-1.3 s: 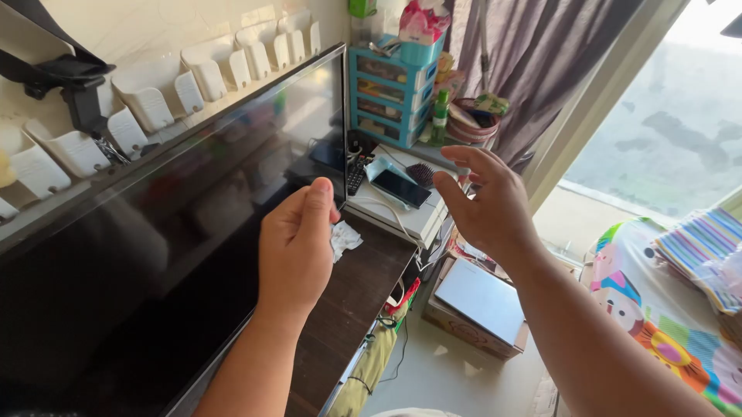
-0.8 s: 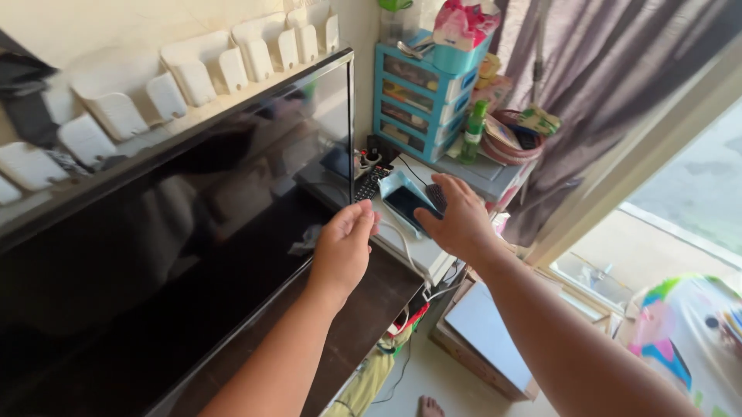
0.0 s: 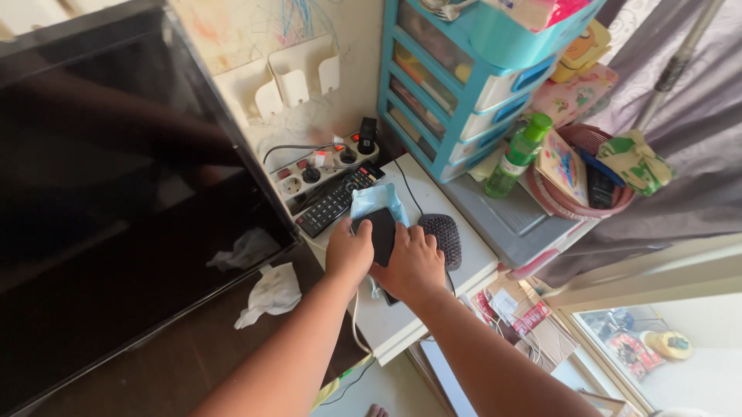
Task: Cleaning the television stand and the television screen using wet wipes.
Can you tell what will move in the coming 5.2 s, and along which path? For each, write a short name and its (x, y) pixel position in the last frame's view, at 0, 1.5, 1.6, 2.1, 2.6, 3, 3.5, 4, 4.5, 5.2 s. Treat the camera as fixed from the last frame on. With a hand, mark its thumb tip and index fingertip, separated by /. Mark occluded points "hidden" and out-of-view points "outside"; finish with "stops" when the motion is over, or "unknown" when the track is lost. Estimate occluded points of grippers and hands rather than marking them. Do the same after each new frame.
light blue wet wipes pack: (378, 220) (381, 210) (383, 211) (388, 212) (394, 221) (392, 221) (387, 201) (390, 201) (391, 212) (404, 219)
black smartphone: (381, 246) (417, 185) hidden hidden hidden hidden hidden hidden hidden hidden
left hand: (366, 220)/(351, 219) (321, 181)/(344, 172) (323, 181)/(346, 170) (333, 185)/(355, 177) (356, 186)/(378, 192) (357, 181)/(384, 191) (352, 170)/(378, 177) (362, 172)/(383, 188) (353, 182)/(370, 190) (364, 185)/(370, 195)
right hand: (369, 269)/(403, 221) (411, 235)/(426, 190) (415, 246)/(419, 199) (424, 209)/(424, 183) (406, 209)/(405, 175) (392, 220)/(387, 199) (394, 208)/(396, 197) (395, 201)/(401, 199) (402, 210)/(407, 222) (438, 217)/(435, 223)

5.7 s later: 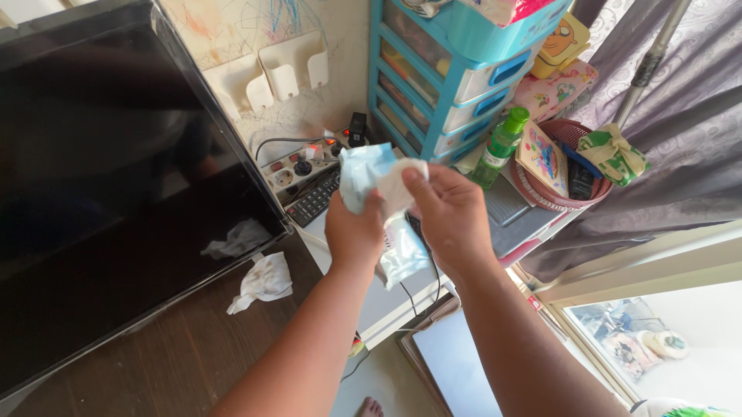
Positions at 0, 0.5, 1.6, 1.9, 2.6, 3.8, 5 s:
light blue wet wipes pack: (385, 218) (372, 218) (350, 226) stops
white wet wipe sheet: (399, 188) (403, 209) (130, 368) (92, 370) (163, 306) (73, 367) hidden
left hand: (377, 190)/(364, 189) (360, 200)/(328, 199) (67, 353)/(95, 359) (68, 366)/(72, 362) (99, 368)/(94, 357) outside outside
right hand: (410, 174)/(401, 172) (439, 169)/(412, 164) (123, 318)/(137, 327) (94, 357)/(95, 347) (120, 350)/(143, 294) (45, 416)/(64, 353) (81, 341)/(128, 299)

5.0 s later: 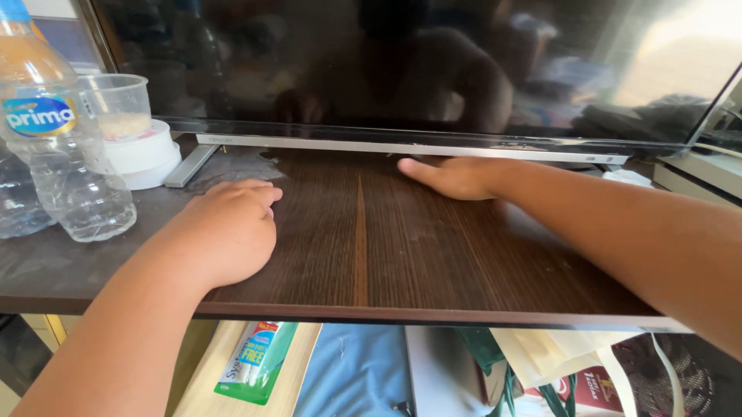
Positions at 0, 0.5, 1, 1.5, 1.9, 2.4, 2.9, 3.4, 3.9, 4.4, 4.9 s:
white wet wipe sheet: hidden hidden (488, 179) (491, 176) (416, 165) (318, 150) (215, 154) (207, 147) (208, 151) (209, 154) (114, 215)
left hand: (262, 213)/(273, 191) (263, 211)/(276, 191) (267, 213)/(285, 196) (263, 213)/(288, 201) (249, 210)/(276, 206) (231, 245)/(259, 241) (185, 242)/(222, 239) (176, 230)/(206, 234) (179, 229)/(209, 237) (164, 225)/(194, 237) outside
right hand: (401, 163)/(424, 180) (470, 168)/(499, 171) (447, 195)/(471, 172) (462, 189)/(474, 170) (442, 166)/(477, 166) (269, 180)/(300, 151) (199, 170)/(190, 161) (214, 162)/(208, 147) (210, 155)/(221, 164) (202, 191)/(189, 163) (124, 285)/(74, 236)

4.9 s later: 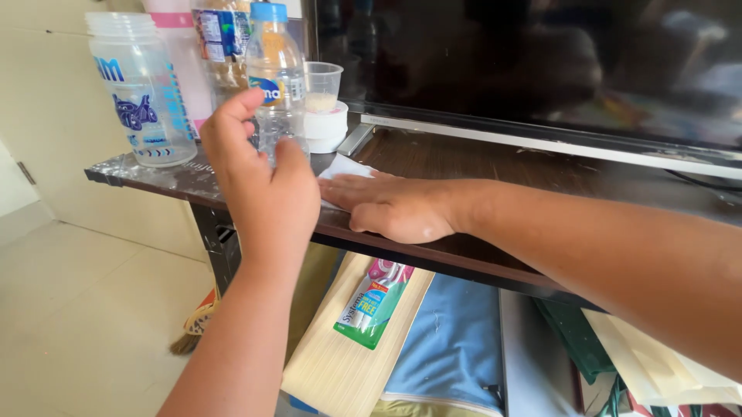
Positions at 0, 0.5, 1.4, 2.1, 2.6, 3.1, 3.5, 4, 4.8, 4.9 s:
white wet wipe sheet: (344, 175) (392, 173) (385, 195) (355, 184) (609, 193) (510, 205) (530, 231) stops
small Prima water bottle: (276, 95) (285, 99) (288, 95) (315, 70) (365, 69) (449, 82) (618, 88) outside outside outside
left hand: (284, 145)/(259, 97) (331, 130)/(250, 75) (316, 129)/(245, 79) (342, 107)/(292, 67) (398, 106)/(351, 69) (483, 123)/(441, 83) (660, 137)/(600, 81) (722, 225)/(670, 170) (550, 184)/(525, 167) (512, 166)/(489, 148)
right hand: (353, 221)/(315, 185) (385, 200)/(372, 174) (381, 233)/(365, 194) (309, 238)/(304, 196) (583, 209)/(569, 191) (471, 235)/(488, 197) (637, 194)/(672, 138) outside outside outside

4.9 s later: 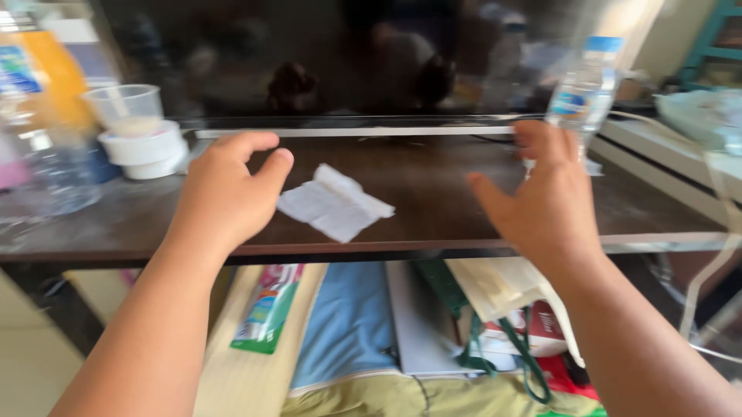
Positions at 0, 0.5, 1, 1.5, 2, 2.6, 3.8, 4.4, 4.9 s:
white wet wipe sheet: (335, 204) (335, 204) (335, 204) (267, 192) (252, 205) stops
small Prima water bottle: (579, 107) (579, 107) (579, 107) (579, 107) (579, 107) (579, 107) (612, 111) (611, 101) (611, 101)
large clear bottle with dark blue label: (32, 122) (32, 122) outside outside (167, 71) (551, 99) (689, 98) (705, 82) (705, 82)
left hand: (284, 153)/(270, 139) (52, 169)/outside (59, 148)/outside (71, 133)/outside (257, 131)/(169, 74) (524, 155)/(480, 116) (600, 181)/(576, 128) (463, 161)/(466, 116) (120, 160)/(110, 119)
right hand: (481, 174)/(530, 120) (325, 168)/(335, 154) (374, 184)/(407, 159) (247, 226)/(279, 182) (258, 210)/(278, 114) (514, 175)/(561, 129) (628, 168)/(712, 132) (495, 180)/(523, 132) (174, 189)/(190, 132)

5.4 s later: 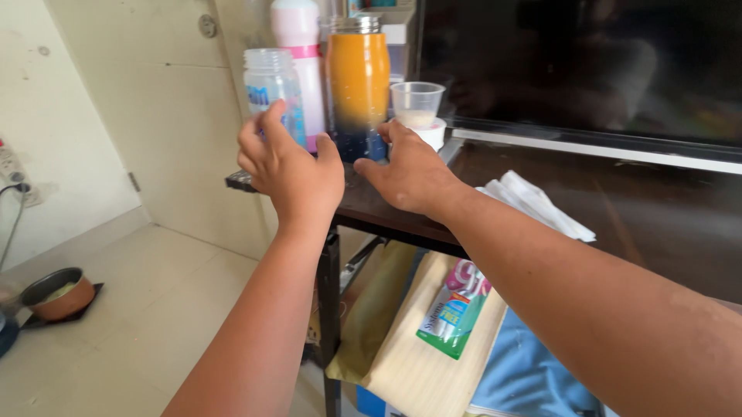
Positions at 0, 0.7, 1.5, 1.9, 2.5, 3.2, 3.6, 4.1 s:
clear lidless BAM bottle: (272, 102) (282, 107) (537, 90) outside outside outside outside hidden
left hand: (322, 140)/(283, 104) (305, 133)/(243, 112) (531, 132)/(497, 101) outside outside outside outside (431, 114)/(408, 90)
right hand: (359, 167)/(384, 130) (310, 154)/(327, 123) (510, 149)/(538, 119) outside outside outside outside (435, 164)/(453, 116)

